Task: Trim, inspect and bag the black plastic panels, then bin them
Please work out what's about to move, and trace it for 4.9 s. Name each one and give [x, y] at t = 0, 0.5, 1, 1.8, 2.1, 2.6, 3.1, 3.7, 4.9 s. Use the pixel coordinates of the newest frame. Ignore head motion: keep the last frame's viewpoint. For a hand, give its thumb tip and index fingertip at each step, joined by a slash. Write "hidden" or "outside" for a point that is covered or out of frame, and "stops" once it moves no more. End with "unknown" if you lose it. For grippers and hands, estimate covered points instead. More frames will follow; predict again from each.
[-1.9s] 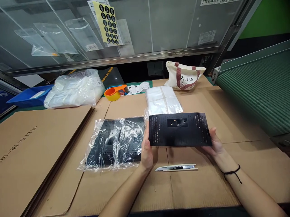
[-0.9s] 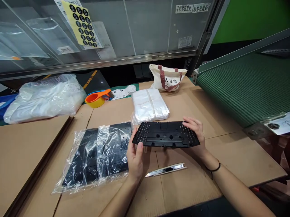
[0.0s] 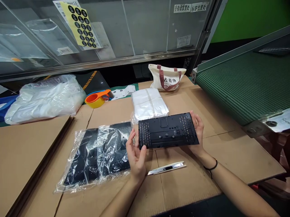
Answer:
black perforated plastic panel: [168, 131] [166, 132] [164, 131] [194, 105] [193, 105] [184, 110] [184, 111] [181, 113] [169, 121]
left hand: [144, 145]/[135, 133] [138, 160]/[134, 135] [144, 150]/[130, 132] [144, 119]/[147, 119] [141, 115]/[143, 118] [144, 118]/[144, 119] [140, 115]/[143, 117] [145, 111]/[146, 112] [146, 101]/[145, 102]
right hand: [183, 130]/[195, 115] [181, 128]/[183, 116] [180, 132]/[179, 130] [203, 116]/[200, 115] [202, 117]/[198, 115] [195, 121]/[192, 118] [194, 122]/[191, 120] [191, 124]/[188, 122] [179, 133]/[178, 134]

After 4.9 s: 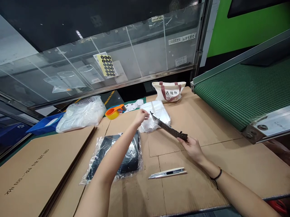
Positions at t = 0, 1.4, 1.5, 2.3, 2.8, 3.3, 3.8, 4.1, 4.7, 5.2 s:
black perforated plastic panel: [169, 128] [174, 142] [166, 153] [173, 140] [178, 132] [178, 132] [157, 141] [134, 140] [101, 160] [102, 160]
clear plastic bag: [153, 116] [158, 127] [150, 134] [173, 132] [179, 131] [183, 132] [161, 140] [137, 141] [103, 161] [104, 161]
left hand: [150, 111]/[150, 113] [165, 135]/[166, 130] [163, 136]/[164, 131] [173, 167]/[177, 152] [163, 161]/[165, 169] [169, 181]/[170, 186] [155, 170]/[157, 154] [125, 164]/[129, 158] [86, 172]/[84, 179] [79, 177]/[83, 175]
right hand: [177, 139]/[178, 140] [175, 163]/[176, 160] [172, 166]/[172, 162] unknown

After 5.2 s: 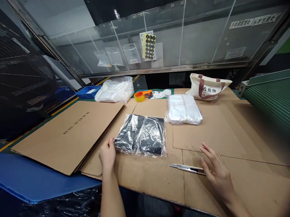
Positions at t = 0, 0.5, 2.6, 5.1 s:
black perforated plastic panel: hidden hidden [210, 126] [181, 158]
silver utility knife: [189, 169] [189, 169] [189, 169] [200, 132]
left hand: [112, 140]/[115, 139] [181, 137]/[183, 129] [178, 136]/[184, 134] [185, 138]/[183, 146]
right hand: [204, 159]/[200, 149] [227, 137]/[221, 126] [222, 134]/[220, 136] [203, 138]/[197, 133]

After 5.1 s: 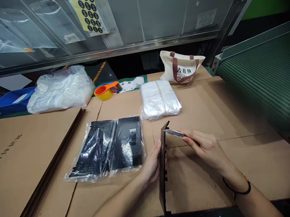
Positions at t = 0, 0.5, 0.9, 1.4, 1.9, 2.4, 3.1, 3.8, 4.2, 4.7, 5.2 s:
black perforated plastic panel: [164, 169] [164, 168] [165, 166] [167, 163] [160, 137] [163, 135] [179, 127] [180, 127] [179, 127] [172, 126] [170, 135]
silver utility knife: [180, 135] [181, 135] [182, 135] [191, 126] [182, 140] [173, 153] stops
right hand: [185, 138]/[178, 132] [186, 139]/[179, 131] [187, 139]/[180, 131] [189, 130]/[183, 125] [176, 144]/[173, 144] [194, 121]/[182, 121] [205, 115]/[199, 115] [205, 114]/[200, 115] [204, 115]/[199, 115] [203, 119]/[194, 119] [186, 132]/[187, 122]

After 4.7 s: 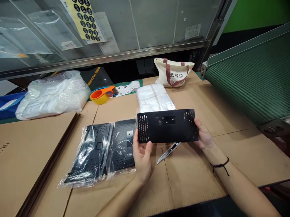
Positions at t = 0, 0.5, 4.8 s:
black perforated plastic panel: [167, 126] [166, 134] [167, 132]
left hand: [149, 140]/[137, 129] [140, 146]/[136, 131] unknown
right hand: [194, 118]/[186, 118] [180, 130]/[180, 121] [183, 128]/[179, 125]

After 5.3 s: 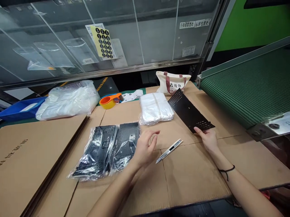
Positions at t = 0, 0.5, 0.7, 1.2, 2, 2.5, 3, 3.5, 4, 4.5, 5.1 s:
black perforated plastic panel: [190, 112] [191, 112] [189, 114] [181, 118] [176, 122] [181, 131] [180, 146] [174, 146] [177, 134] [180, 138] [166, 138]
clear plastic bag: hidden hidden hidden [155, 109] [156, 108] [156, 106] [158, 113] [163, 126] [177, 135] [185, 136] [171, 142]
left hand: [156, 135]/[161, 132] [154, 115]/[157, 118] [152, 114]/[154, 119] [153, 112]/[153, 114] [151, 101]/[150, 103] [152, 111]/[152, 114] [157, 119]/[159, 119] [172, 133]/[172, 127] [188, 159]/[192, 145] [177, 165]/[179, 163] [187, 173]/[180, 187]
right hand: [194, 126]/[195, 128] [195, 127]/[194, 129] [194, 128]/[192, 130] [188, 133]/[185, 133] [184, 135]/[186, 141] [199, 142]/[192, 141] [190, 162]/[188, 158] [180, 166]/[178, 165] [184, 161]/[185, 162] [192, 158]/[188, 145] [197, 158]/[187, 148]

